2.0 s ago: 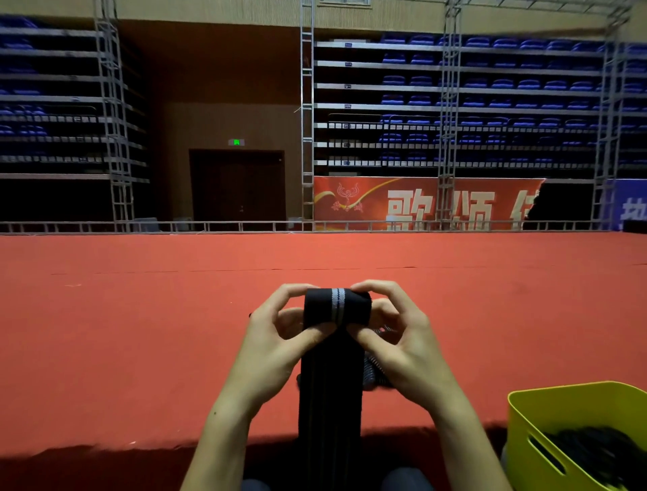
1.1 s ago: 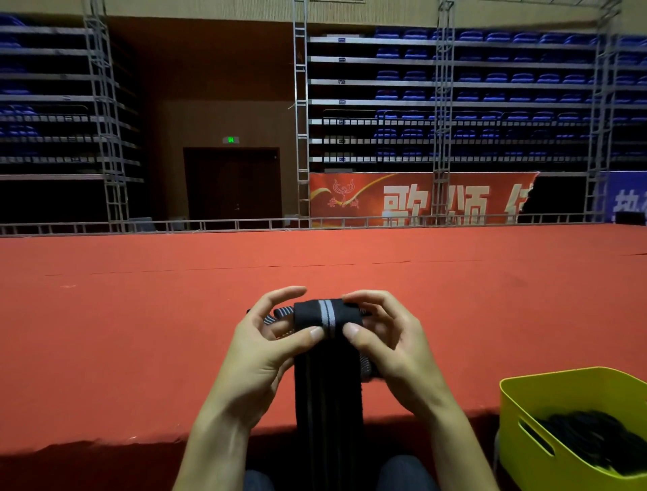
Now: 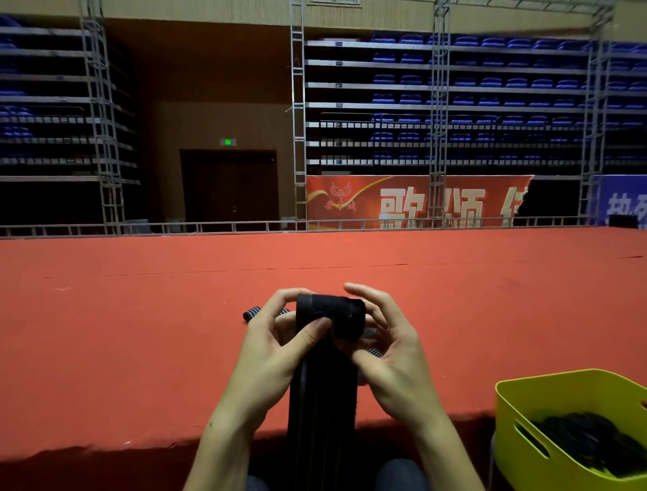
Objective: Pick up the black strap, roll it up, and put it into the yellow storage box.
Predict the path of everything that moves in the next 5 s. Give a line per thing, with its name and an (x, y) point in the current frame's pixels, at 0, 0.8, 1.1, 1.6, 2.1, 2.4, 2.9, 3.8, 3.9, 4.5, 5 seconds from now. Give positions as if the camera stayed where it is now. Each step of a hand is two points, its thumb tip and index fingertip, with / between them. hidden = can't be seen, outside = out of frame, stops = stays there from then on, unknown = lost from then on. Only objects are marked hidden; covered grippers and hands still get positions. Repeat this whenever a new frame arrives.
left hand: (324, 322)/(321, 303) (326, 335)/(320, 296) (324, 342)/(315, 302) (325, 333)/(315, 295) (324, 341)/(314, 307) (323, 341)/(315, 307) (319, 339)/(311, 308) (318, 328)/(307, 290) (315, 331)/(304, 293) (320, 316)/(311, 294) (324, 349)/(309, 304)
right hand: (340, 342)/(344, 291) (346, 336)/(350, 303) (340, 349)/(351, 298) (345, 347)/(347, 308) (347, 335)/(349, 301) (348, 341)/(348, 307) (344, 338)/(351, 293) (346, 346)/(358, 290) (345, 346)/(358, 289) (346, 351)/(351, 312) (341, 349)/(354, 299)

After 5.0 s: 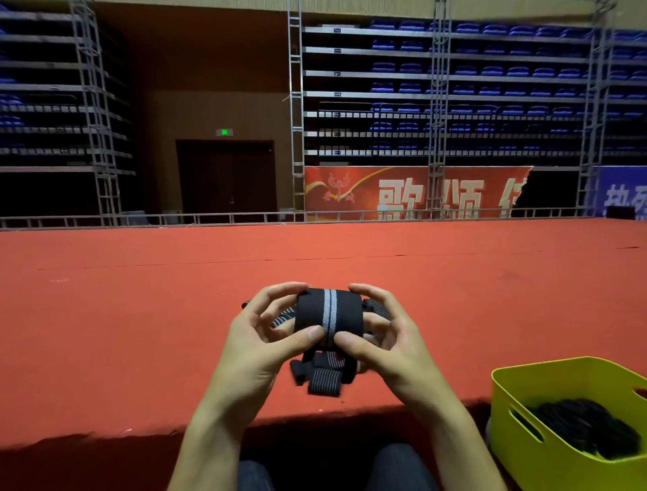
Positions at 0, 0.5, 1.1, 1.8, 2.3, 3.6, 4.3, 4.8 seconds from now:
black strap with grey centre stripe: (330, 316) (351, 311) (491, 314) (583, 364) (641, 415) (642, 461) (643, 466) (608, 398)
left hand: (323, 337)/(307, 292) (344, 333)/(334, 289) (483, 338)/(471, 301) (569, 381)/(556, 344) (565, 393)/(552, 349) (559, 391)/(545, 355) (559, 392)/(546, 356) (535, 365)/(520, 327)
right hand: (340, 337)/(353, 288) (360, 340)/(370, 285) (499, 344)/(506, 298) (602, 390)/(585, 345) outside/(625, 392) outside/(630, 427) outside/(623, 421) (573, 375)/(579, 349)

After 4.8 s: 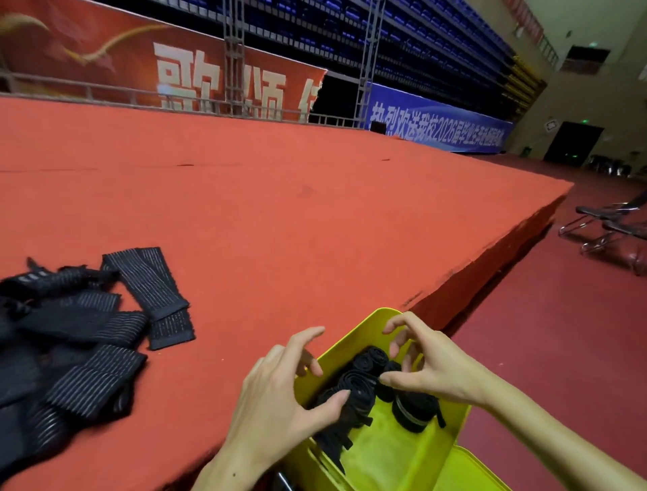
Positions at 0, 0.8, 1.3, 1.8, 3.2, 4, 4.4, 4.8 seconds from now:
left hand: (344, 400)/(325, 333) outside outside outside outside outside outside outside
right hand: (380, 381)/(385, 335) outside outside outside outside (9, 372)/(15, 323) (19, 404)/(22, 350) outside

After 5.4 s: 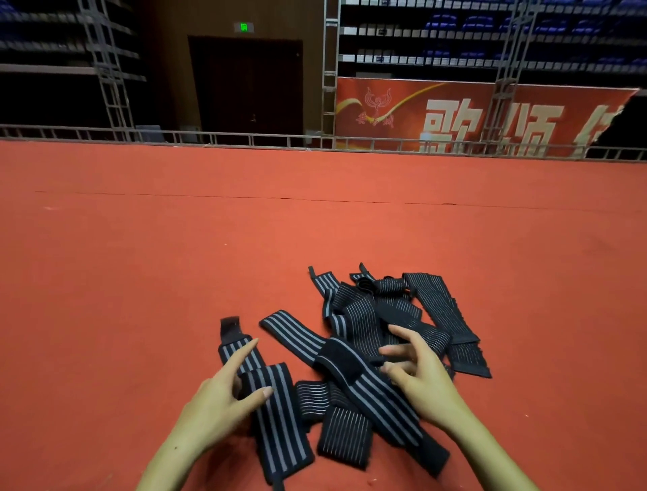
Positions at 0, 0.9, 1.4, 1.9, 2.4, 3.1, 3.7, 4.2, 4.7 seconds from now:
black grey-striped strap with velcro patch: (346, 364) (312, 362) (329, 360) (345, 369) (349, 370) (386, 308) (344, 307) (343, 330) (354, 340)
left hand: (275, 382)/(258, 330) (236, 343)/(224, 307) (272, 306)/(254, 265) (287, 301)/(265, 255) (316, 304)/(290, 239) (377, 340)/(344, 258) (319, 302)/(298, 244) (315, 337)/(328, 294) (330, 389)/(346, 351)
right hand: (388, 365)/(388, 328) (283, 326)/(288, 286) (293, 308)/(299, 257) (306, 298)/(319, 237) (316, 282)/(331, 202) (366, 147)/(418, 77) (439, 162)/(477, 114) (439, 176)/(495, 127) (444, 185)/(490, 138)

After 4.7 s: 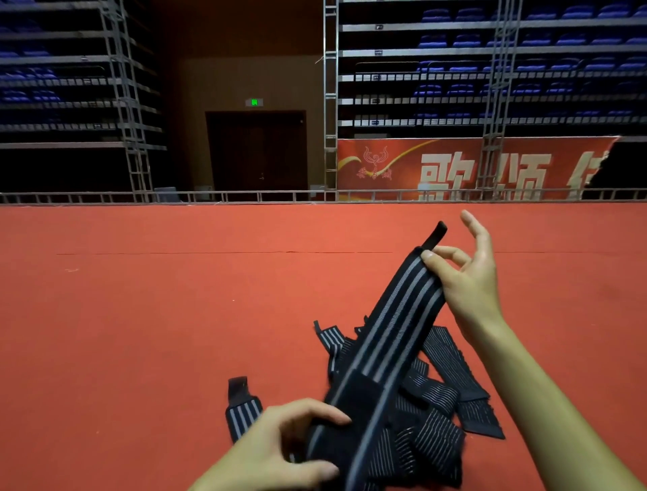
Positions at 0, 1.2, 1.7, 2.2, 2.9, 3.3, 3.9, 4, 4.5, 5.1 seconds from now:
black strap with grey stripes: (245, 417) (245, 417) (245, 417) (243, 421) (231, 376) outside hidden hidden (209, 484) hidden
black grey-striped strap with velcro patch: (359, 400) hidden (277, 415) (281, 424) (286, 383) (310, 380) (336, 392) (338, 388) (330, 390) (312, 395)

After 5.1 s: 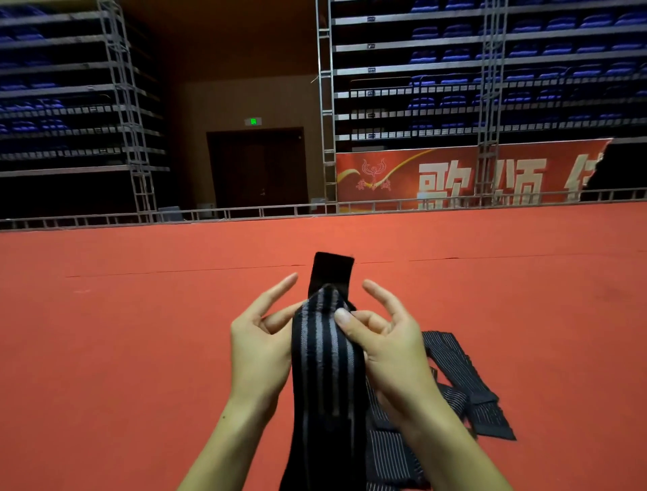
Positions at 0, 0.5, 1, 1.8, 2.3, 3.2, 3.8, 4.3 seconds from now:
black grey-striped strap with velcro patch: (330, 395) (337, 399) (330, 394) (331, 399) (322, 381) (335, 373) (325, 299) (328, 325)
left hand: (316, 311)/(296, 273) (302, 305)/(306, 286) (319, 314)/(309, 280) (316, 310)/(314, 299) (314, 283)/(308, 255) (326, 251)/(322, 231) (308, 219)/(303, 195) (309, 208)/(319, 218)
right hand: (338, 311)/(363, 277) (344, 313)/(364, 283) (346, 308)/(338, 294) (342, 313)/(336, 292) (346, 293)/(334, 277) (361, 268)/(349, 249) (337, 223)/(342, 192) (345, 243)/(349, 217)

